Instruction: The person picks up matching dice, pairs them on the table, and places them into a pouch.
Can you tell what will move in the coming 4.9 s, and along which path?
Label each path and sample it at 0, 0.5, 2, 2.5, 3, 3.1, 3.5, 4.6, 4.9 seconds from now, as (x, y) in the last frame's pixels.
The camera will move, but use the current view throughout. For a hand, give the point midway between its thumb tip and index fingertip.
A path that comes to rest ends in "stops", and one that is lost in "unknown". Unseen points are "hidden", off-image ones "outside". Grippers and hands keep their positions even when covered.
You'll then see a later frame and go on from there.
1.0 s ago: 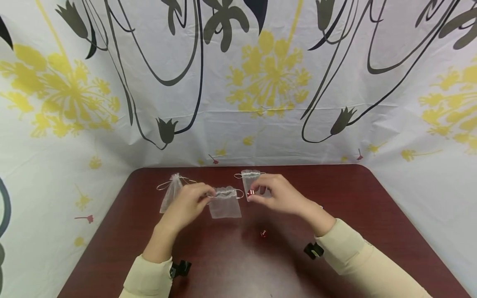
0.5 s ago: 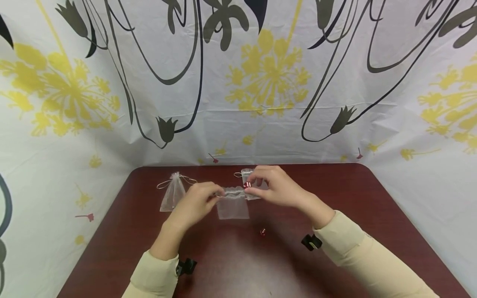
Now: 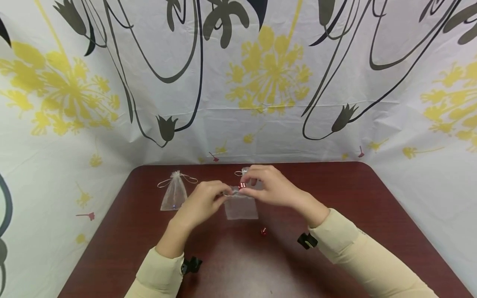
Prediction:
sheer white drawstring pouch: (241, 204) (238, 204) (229, 204) (230, 204) (230, 205) (230, 205) (229, 206) (237, 206) (240, 206)
red die: (242, 185) (236, 215) (225, 216) (226, 216) (226, 216) (225, 216) (225, 217) (233, 217) (236, 217)
red die: (263, 231) (263, 231) (263, 231) (263, 231) (263, 230) (264, 229) (264, 216) (255, 187) (246, 188)
left hand: (235, 197) (231, 197) (223, 197) (224, 197) (224, 198) (224, 198) (224, 199) (232, 198) (236, 199)
right hand: (245, 191) (249, 188) (268, 208) (267, 218) (266, 230) (266, 232) (266, 220) (258, 191) (250, 192)

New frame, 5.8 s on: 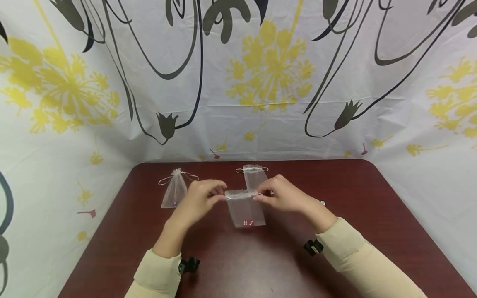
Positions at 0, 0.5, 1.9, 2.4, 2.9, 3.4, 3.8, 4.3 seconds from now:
sheer white drawstring pouch: (244, 209) (235, 200) (214, 187) stops
red die: (245, 223) (231, 208) (210, 198) stops
red die: (251, 223) (236, 209) (214, 198) stops
left hand: (232, 194) (217, 188) (209, 169) (231, 186) (244, 187) (261, 196) (260, 206) (259, 206)
right hand: (260, 201) (267, 196) (249, 166) (266, 180) (293, 184) (312, 186) (322, 189) (324, 197)

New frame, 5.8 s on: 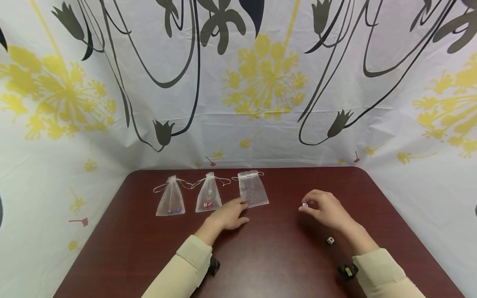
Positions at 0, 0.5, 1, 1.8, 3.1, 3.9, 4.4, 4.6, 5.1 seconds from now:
white die: (305, 204) (281, 212) (255, 226) (246, 245) stops
right hand: (305, 208) (281, 215) (256, 229) (247, 249) (263, 207) (307, 204) (323, 212) (324, 218) (324, 233)

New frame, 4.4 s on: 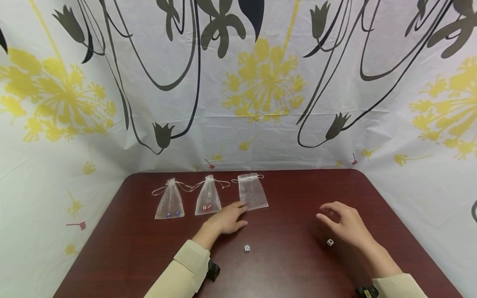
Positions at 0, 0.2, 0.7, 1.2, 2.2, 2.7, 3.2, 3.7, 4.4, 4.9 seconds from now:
white die: (329, 243) (329, 243) (330, 241) (330, 239) (312, 217) (289, 220) (267, 227) (264, 240) (266, 243) (267, 245)
right hand: (323, 214) (323, 219) (323, 234) (327, 239) (307, 219) (285, 223) (263, 230) (262, 244) (262, 243) (270, 218)

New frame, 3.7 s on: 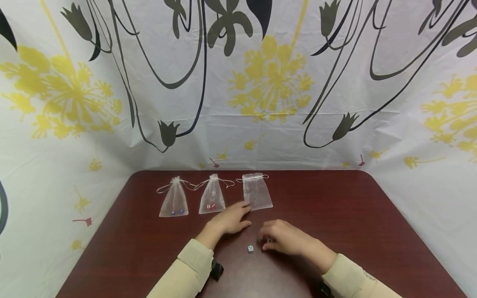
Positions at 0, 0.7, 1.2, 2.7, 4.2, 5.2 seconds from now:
sheer white drawstring pouch: (256, 191) (256, 191) (256, 191) (258, 191) (261, 194) (256, 212)
left hand: (256, 215) (257, 210) (250, 191) (249, 196) (255, 192) (249, 207)
right hand: (266, 245) (266, 243) (274, 219) (285, 208) (286, 206) (277, 200)

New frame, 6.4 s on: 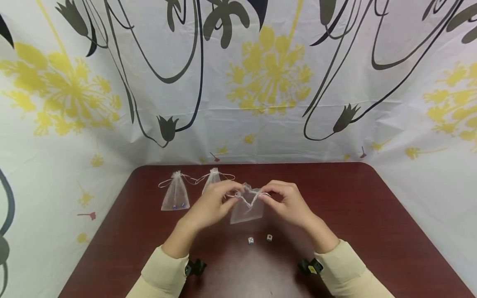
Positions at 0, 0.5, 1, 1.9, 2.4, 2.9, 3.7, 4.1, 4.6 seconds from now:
sheer white drawstring pouch: (247, 204) (237, 200) (234, 198) (232, 200) (233, 201) (232, 203) (235, 210) (240, 212) (238, 213)
white die: (251, 240) (251, 240) (251, 240) (249, 240) (249, 240) (253, 228) (258, 193) (250, 194) (237, 222)
left hand: (247, 195) (234, 193) (232, 193) (231, 194) (231, 196) (232, 197) (234, 204) (239, 204) (237, 205)
right hand: (261, 197) (257, 208) (254, 227) (252, 240) (252, 243) (255, 230) (261, 196) (253, 197) (250, 197)

